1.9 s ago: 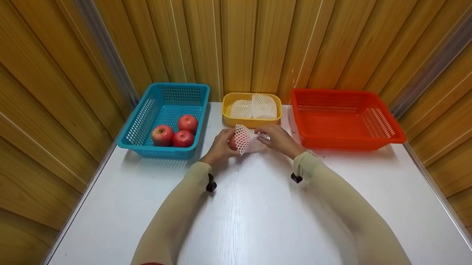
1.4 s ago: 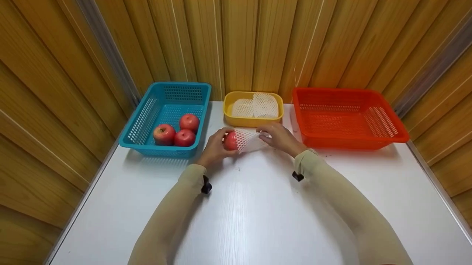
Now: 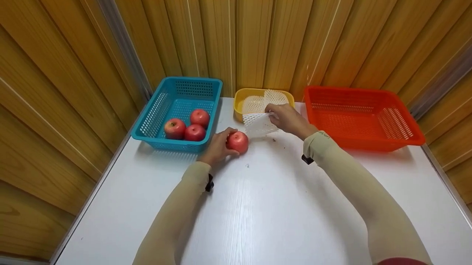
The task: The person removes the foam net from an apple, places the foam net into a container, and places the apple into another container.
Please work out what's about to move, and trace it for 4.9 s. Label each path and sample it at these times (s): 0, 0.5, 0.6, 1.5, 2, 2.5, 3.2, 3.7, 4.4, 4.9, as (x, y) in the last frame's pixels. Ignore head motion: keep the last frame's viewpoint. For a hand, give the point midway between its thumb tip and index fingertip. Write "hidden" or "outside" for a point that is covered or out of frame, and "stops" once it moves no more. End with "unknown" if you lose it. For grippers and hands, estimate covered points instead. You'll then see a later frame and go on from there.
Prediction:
white foam net: (259, 124) (254, 103) (253, 100) (253, 91) (253, 94) (251, 98) stops
right hand: (270, 119) (268, 104) (267, 102) (264, 94) (261, 96) (261, 102) (260, 105) (250, 109) (251, 115) (250, 117)

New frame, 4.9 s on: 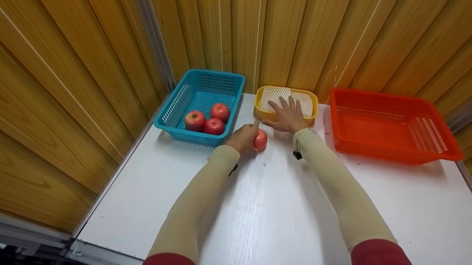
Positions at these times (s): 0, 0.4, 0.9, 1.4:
red apple: (259, 140) (261, 138) (258, 129) hidden

